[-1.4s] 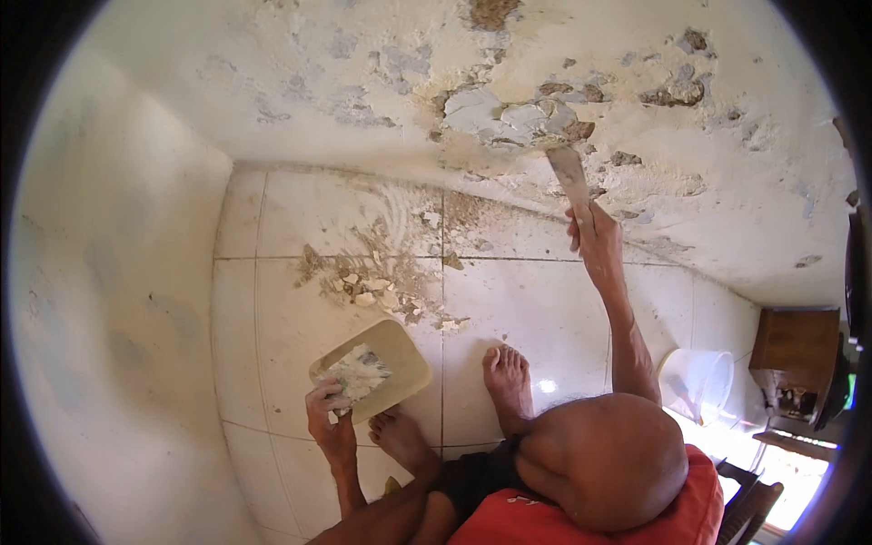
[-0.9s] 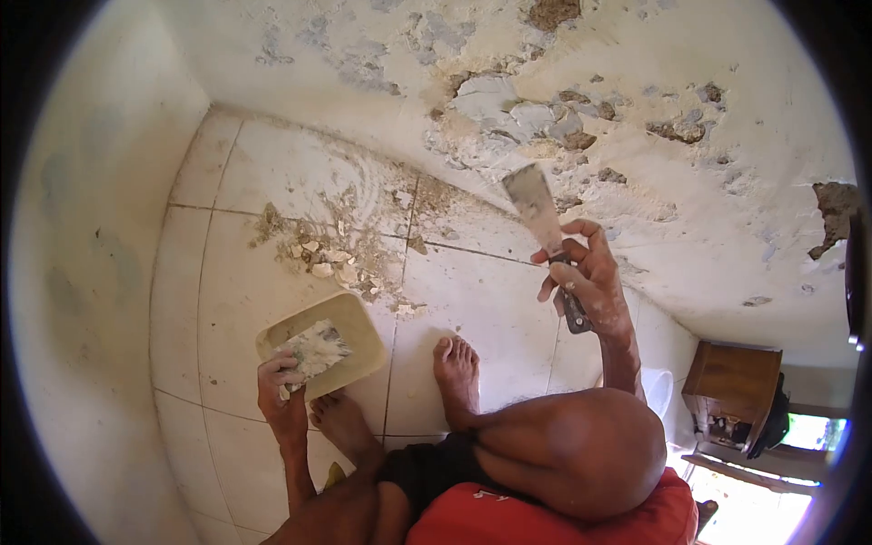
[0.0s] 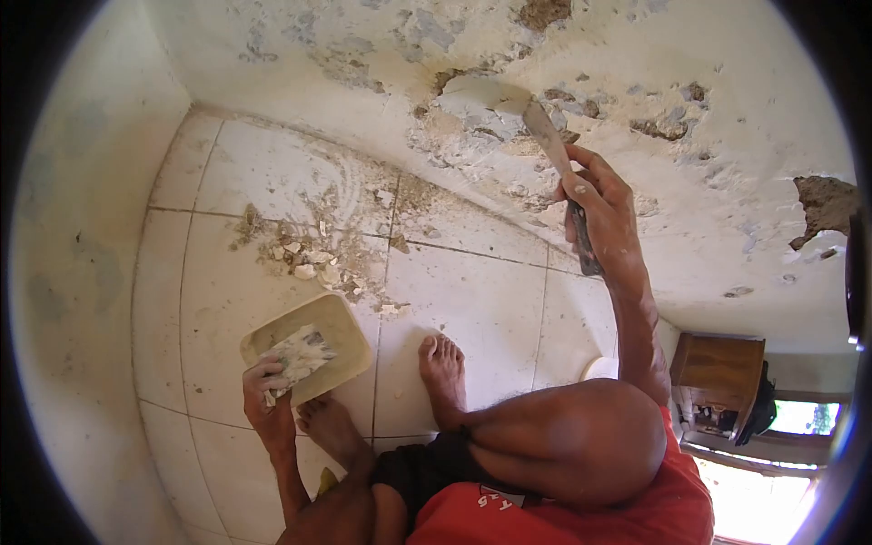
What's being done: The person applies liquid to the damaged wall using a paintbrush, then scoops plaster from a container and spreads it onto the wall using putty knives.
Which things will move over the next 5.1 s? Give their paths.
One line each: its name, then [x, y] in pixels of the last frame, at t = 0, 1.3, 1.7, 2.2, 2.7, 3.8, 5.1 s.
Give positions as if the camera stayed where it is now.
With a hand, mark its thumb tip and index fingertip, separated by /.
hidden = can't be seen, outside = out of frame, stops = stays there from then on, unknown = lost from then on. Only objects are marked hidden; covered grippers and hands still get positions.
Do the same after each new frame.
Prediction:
narrow putty knife with black handle: [565, 174] [491, 194] [469, 201] [466, 153] [471, 171] [471, 197] [495, 204]
wide green plaster-covered scraper: [293, 361] [302, 360] [307, 361] stops
left hand: [291, 382]/[281, 387] [298, 384]/[291, 384] [302, 383]/[295, 387] stops
right hand: [572, 180]/[560, 155] [487, 196]/[482, 200] [468, 198]/[464, 205] [467, 153]/[458, 166] [471, 174]/[459, 182] [471, 193]/[461, 204] [496, 201]/[489, 209]

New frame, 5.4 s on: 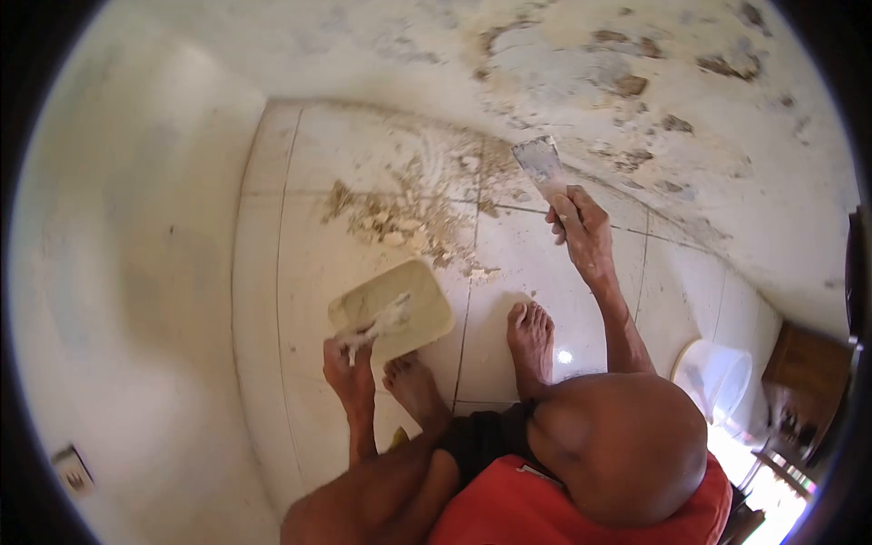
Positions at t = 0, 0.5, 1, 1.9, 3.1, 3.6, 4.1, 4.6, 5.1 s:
narrow putty knife with black handle: [555, 192] [452, 271] [398, 294] [397, 320] [383, 304] [406, 285] [395, 298] [510, 210] [585, 154]
wide green plaster-covered scraper: [377, 324] [327, 337] [325, 309] [324, 305] [319, 342] [323, 337] [330, 334] [321, 334] [337, 328]
left hand: [369, 338]/[358, 340] [308, 341]/[301, 338] [301, 313]/[302, 307] [303, 313]/[304, 310] [285, 331]/[290, 319] [289, 327]/[292, 318] [295, 328]/[296, 320] [292, 337]/[287, 324] [312, 336]/[314, 318]
right hand: [558, 198]/[550, 205] [471, 280]/[460, 264] [410, 299]/[411, 297] [402, 327]/[402, 319] [423, 286]/[367, 303] [446, 284]/[400, 282] [422, 302]/[387, 292] [521, 235]/[507, 214] [591, 182]/[595, 142]

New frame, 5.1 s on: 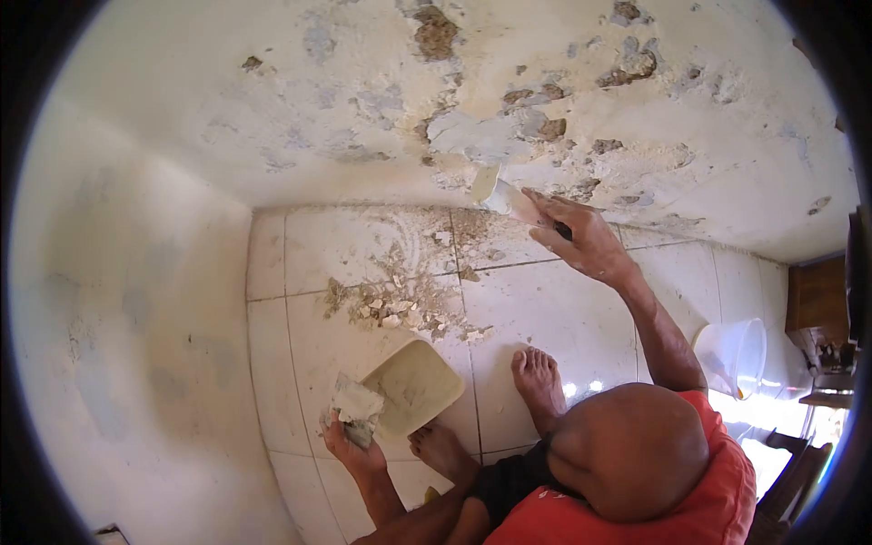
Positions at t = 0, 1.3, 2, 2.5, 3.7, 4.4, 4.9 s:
narrow putty knife with black handle: [525, 208] [602, 188] [591, 195] [606, 177] [541, 174] [421, 359] [442, 347]
wide green plaster-covered scraper: [354, 407] [360, 407] [364, 405] [368, 403] [366, 407] [373, 383] [357, 397]
left hand: [334, 417]/[333, 402] [339, 416]/[338, 402] [342, 413]/[342, 403] [347, 410]/[346, 402] [342, 416]/[342, 405] [341, 373]/[340, 362] [333, 394]/[329, 387]
right hand: [536, 231]/[532, 194] [613, 194]/[617, 207] [593, 198]/[595, 218] [606, 178]/[606, 199] [544, 165]/[527, 186] [422, 355]/[449, 362] [442, 354]/[463, 349]

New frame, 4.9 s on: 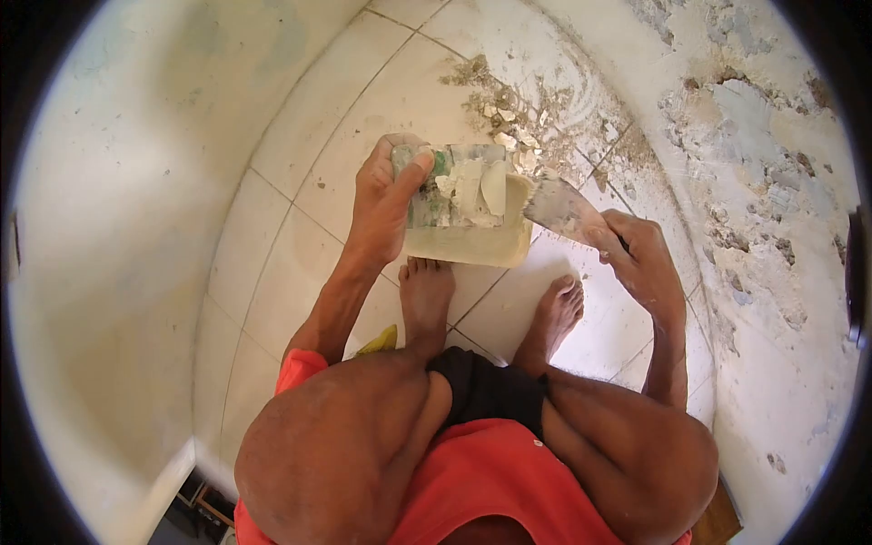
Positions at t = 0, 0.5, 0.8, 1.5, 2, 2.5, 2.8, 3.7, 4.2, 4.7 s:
narrow putty knife with black handle: [586, 225] [576, 217] [619, 229] [794, 231] [774, 198] [769, 235] [747, 210] [761, 198] [763, 221] [781, 229]
wide green plaster-covered scraper: [452, 185] [445, 194] [421, 198] [442, 205] [439, 207] [444, 208] [452, 208] stops
left hand: [430, 157]/[427, 147] [417, 171]/[413, 158] [390, 181]/[389, 172] [413, 188]/[414, 178] [411, 190]/[412, 181] [418, 192]/[419, 182] [424, 190]/[424, 179] [427, 190]/[428, 179] [431, 194]/[432, 179] [429, 197]/[430, 179]
right hand: [588, 232]/[594, 245] [573, 228]/[586, 219] [633, 246]/[634, 239] [792, 238]/[793, 245] [780, 193]/[765, 193] [774, 231]/[758, 232] [757, 207]/[741, 211] [758, 203]/[754, 206] [756, 227]/[750, 206] [776, 236]/[768, 235]

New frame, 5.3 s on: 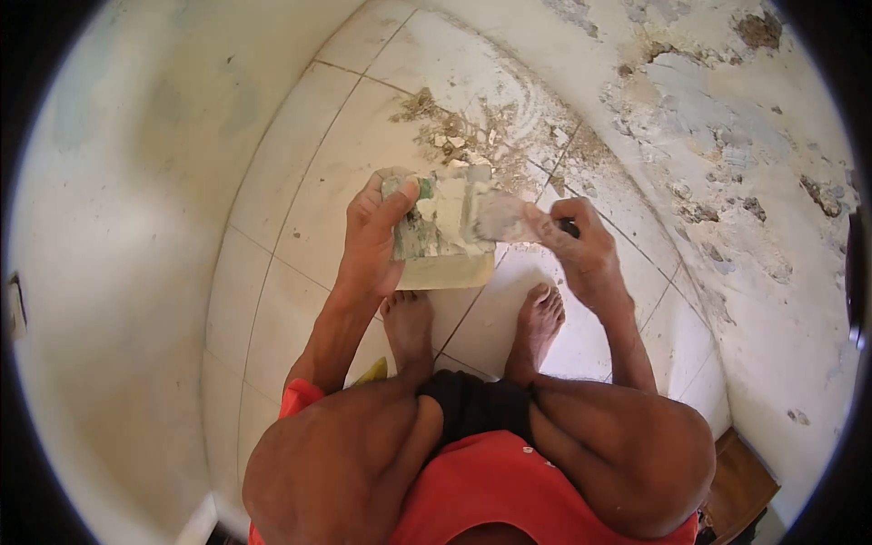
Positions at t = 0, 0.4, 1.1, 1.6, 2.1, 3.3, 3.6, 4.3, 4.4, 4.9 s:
narrow putty knife with black handle: [526, 222] [551, 258] [511, 254] [516, 261] [631, 155] [667, 132] [700, 119] [695, 63] [692, 64] [722, 28]
wide green plaster-covered scraper: [439, 211] [422, 188] [427, 219] [446, 228] [419, 232] [405, 231] [415, 230] [405, 234] [403, 235] [393, 242]
left hand: [413, 183]/[415, 174] [383, 176]/[382, 168] [394, 226]/[379, 216] [414, 238]/[398, 224] [395, 228]/[390, 217] [378, 229]/[374, 222] [388, 224]/[386, 211] [379, 230]/[379, 222] [374, 232]/[374, 224] [363, 238]/[363, 233]
right hand: [555, 240]/[530, 221] [569, 271]/[554, 258] [527, 265]/[513, 263] [525, 267]/[511, 269] [625, 164]/[616, 161] [672, 137]/[656, 142] [711, 126]/[716, 135] [725, 72]/[703, 56] [715, 67]/[690, 53] [745, 57]/[712, 34]

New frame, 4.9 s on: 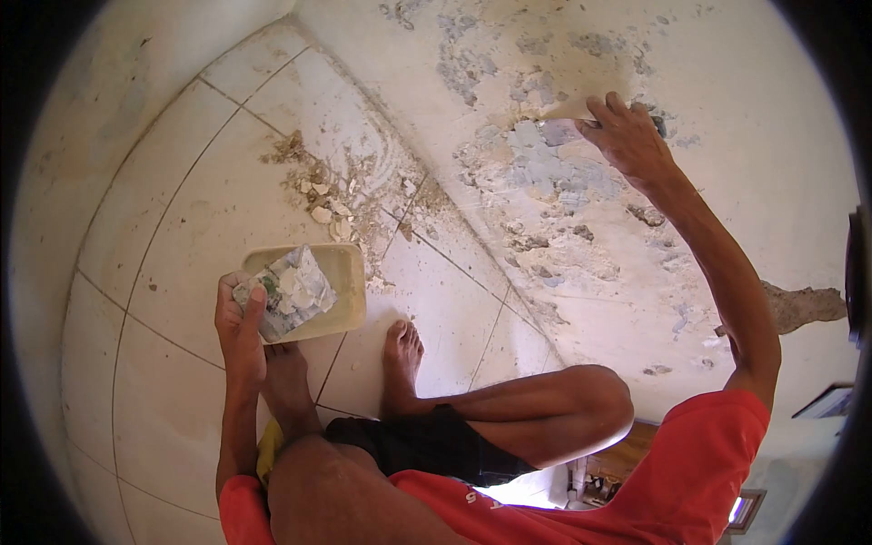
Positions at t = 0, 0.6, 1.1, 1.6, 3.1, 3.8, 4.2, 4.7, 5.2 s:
narrow putty knife with black handle: [593, 116] [556, 137] [581, 131] [390, 269] [563, 135] [553, 151] [593, 161] [568, 125] [550, 130]
wide green plaster-covered scraper: [289, 290] [294, 288] [302, 265] [295, 266] [286, 286] [298, 280] stops
left hand: [258, 287]/[254, 281] [261, 282]/[259, 274] [270, 256]/[269, 250] [272, 256]/[266, 248] [258, 278]/[256, 273] [271, 266]/[271, 265] [260, 275]/[260, 274] stops
right hand: [604, 136]/[583, 119] [583, 139]/[574, 127] [610, 150]/[606, 138] [423, 279]/[401, 249] [584, 150]/[567, 126] [578, 170]/[562, 146] [606, 178]/[595, 153] [594, 136]/[571, 115] [560, 149]/[550, 123]

